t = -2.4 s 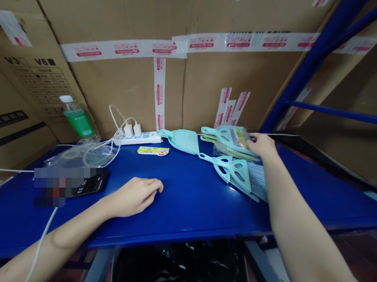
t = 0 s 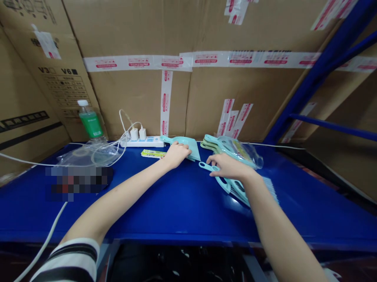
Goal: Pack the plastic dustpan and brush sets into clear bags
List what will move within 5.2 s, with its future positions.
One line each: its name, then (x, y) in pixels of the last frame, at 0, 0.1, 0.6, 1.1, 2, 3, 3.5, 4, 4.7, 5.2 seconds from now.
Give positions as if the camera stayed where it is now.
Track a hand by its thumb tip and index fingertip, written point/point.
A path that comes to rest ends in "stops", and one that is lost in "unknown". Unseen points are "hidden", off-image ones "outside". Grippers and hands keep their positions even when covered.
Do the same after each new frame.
teal plastic dustpan: (188, 146) (189, 148) (170, 167) (172, 185) (181, 199) stops
teal hand brush: (243, 185) (243, 184) (236, 181) (219, 177) (185, 192) (182, 196) stops
left hand: (186, 155)/(185, 157) (186, 155)/(184, 158) (168, 184)/(169, 186) (173, 206)/(172, 209) (176, 215)/(179, 198) (154, 168)/(153, 173) (161, 174)/(158, 182) (160, 177)/(161, 181) (161, 180)/(160, 182) (161, 180)/(160, 183)
right hand: (211, 174)/(205, 167) (212, 175)/(205, 166) (204, 164)/(197, 161) (184, 167)/(174, 165) (177, 166)/(173, 161) (173, 185)/(172, 164) (163, 199)/(162, 171) (163, 198)/(162, 171) (163, 199)/(162, 171) (166, 195)/(160, 172)

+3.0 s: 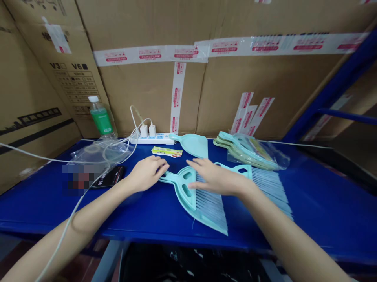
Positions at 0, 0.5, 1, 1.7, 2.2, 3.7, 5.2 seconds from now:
left hand: (168, 166)/(166, 171) (176, 173)/(171, 180) (175, 175)/(174, 179) (176, 179)/(174, 180) (176, 179)/(174, 182) (178, 179)/(175, 185) (175, 160)/(180, 157)
right hand: (188, 184)/(185, 162) (178, 199)/(175, 169) (178, 197)/(175, 169) (178, 198)/(175, 169) (181, 194)/(173, 170) (226, 165)/(215, 165) (203, 165)/(197, 161)

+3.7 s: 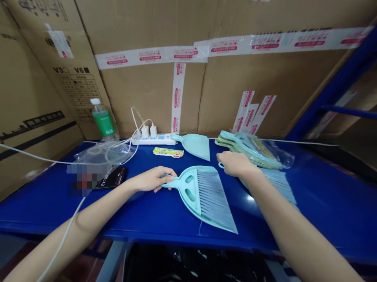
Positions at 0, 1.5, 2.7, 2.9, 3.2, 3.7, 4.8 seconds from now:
yellow-green label card: (168, 152) (166, 151) (208, 192) (209, 193) (210, 195) stops
left hand: (179, 179)/(177, 185) (176, 160)/(182, 157) (214, 220)/(217, 219) (213, 220)/(215, 220) (212, 222)/(213, 226) (211, 222)/(211, 226) (162, 165)/(169, 168)
right hand: (228, 164)/(217, 164) (205, 165)/(198, 161) (197, 168)/(191, 167) (198, 173)/(192, 167) (197, 176)/(193, 172) (200, 172)/(202, 175) (202, 170)/(198, 167)

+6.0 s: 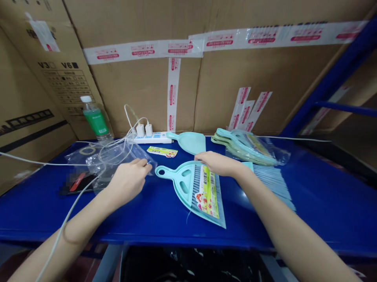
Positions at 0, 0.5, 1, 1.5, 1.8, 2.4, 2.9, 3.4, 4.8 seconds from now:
teal plastic dustpan: (197, 190) (210, 187) (207, 187) (206, 189) (207, 189) (203, 192) (200, 194) (199, 195) (189, 194)
teal hand brush: (193, 185) (205, 181) (202, 181) (201, 183) (201, 183) (197, 187) (195, 189) (193, 190) (185, 189)
yellow-green label card: (207, 191) (222, 188) (220, 188) (218, 190) (218, 190) (213, 192) (212, 194) (210, 196) (202, 198)
clear plastic bag: (121, 164) (131, 170) (144, 179) (146, 180) (147, 182) (156, 186) (151, 194) (151, 193) (158, 190)
right hand: (204, 164)/(198, 169) (214, 161)/(205, 165) (213, 161)/(205, 166) (209, 162)/(204, 168) (210, 163)/(205, 168) (204, 165)/(202, 169) (203, 166)/(201, 170) (201, 167)/(200, 171) (198, 165)/(191, 172)

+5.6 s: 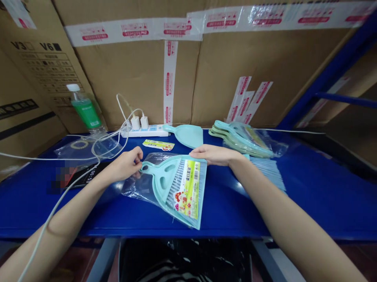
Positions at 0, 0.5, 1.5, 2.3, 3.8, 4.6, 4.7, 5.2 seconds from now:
teal plastic dustpan: (178, 186) (178, 179) (174, 172) (173, 176) (165, 175) (160, 177) stops
teal hand brush: (174, 181) (173, 175) (170, 169) (169, 173) (162, 172) (157, 173) stops
yellow-green label card: (189, 188) (190, 180) (185, 168) (185, 171) (175, 169) (169, 171) stops
clear plastic bag: (156, 183) (155, 178) (156, 174) (157, 179) (160, 178) (166, 182) stops
left hand: (140, 165)/(141, 161) (138, 166)/(139, 162) (133, 166)/(134, 168) (132, 169)/(135, 170) (126, 162)/(130, 164) (120, 158)/(125, 159) stops
right hand: (185, 158)/(189, 164) (186, 165)/(182, 157) (179, 155)/(178, 148) (180, 173)/(182, 158) (186, 165)/(184, 147) (193, 165)/(182, 161) (192, 163)/(182, 159) (181, 167)/(178, 158)

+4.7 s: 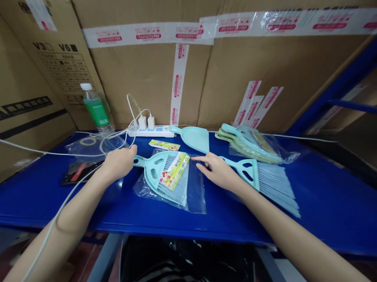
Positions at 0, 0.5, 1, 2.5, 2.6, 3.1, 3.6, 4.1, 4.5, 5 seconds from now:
teal plastic dustpan: (165, 177) (165, 178) (165, 178) (165, 178) (165, 178) (172, 177) (183, 177) (185, 172) stops
teal hand brush: (162, 172) (162, 173) (162, 173) (162, 173) (163, 173) (168, 169) (181, 170) (183, 166) stops
yellow-green label card: (175, 171) (173, 171) (173, 172) (174, 175) (174, 176) (180, 179) (187, 182) (186, 177) stops
clear plastic bag: (171, 183) (171, 182) (171, 183) (170, 184) (170, 185) (178, 188) (187, 189) (186, 183) (185, 179) (186, 179)
left hand: (127, 156)/(132, 157) (127, 157)/(132, 157) (127, 157)/(132, 157) (128, 154)/(133, 154) (131, 153)/(134, 151) (175, 213)/(173, 202) (166, 207)/(164, 215) (157, 185)/(159, 195) (151, 176)/(159, 186) (157, 209)/(167, 207)
right hand: (198, 165)/(188, 160) (186, 168)/(184, 159) (187, 166)/(181, 158) (200, 162)/(192, 163) (202, 164)/(195, 162) (202, 164)/(192, 161) (221, 181)/(202, 170) (208, 178)/(195, 157) (208, 186)/(193, 158) (209, 190)/(194, 158)

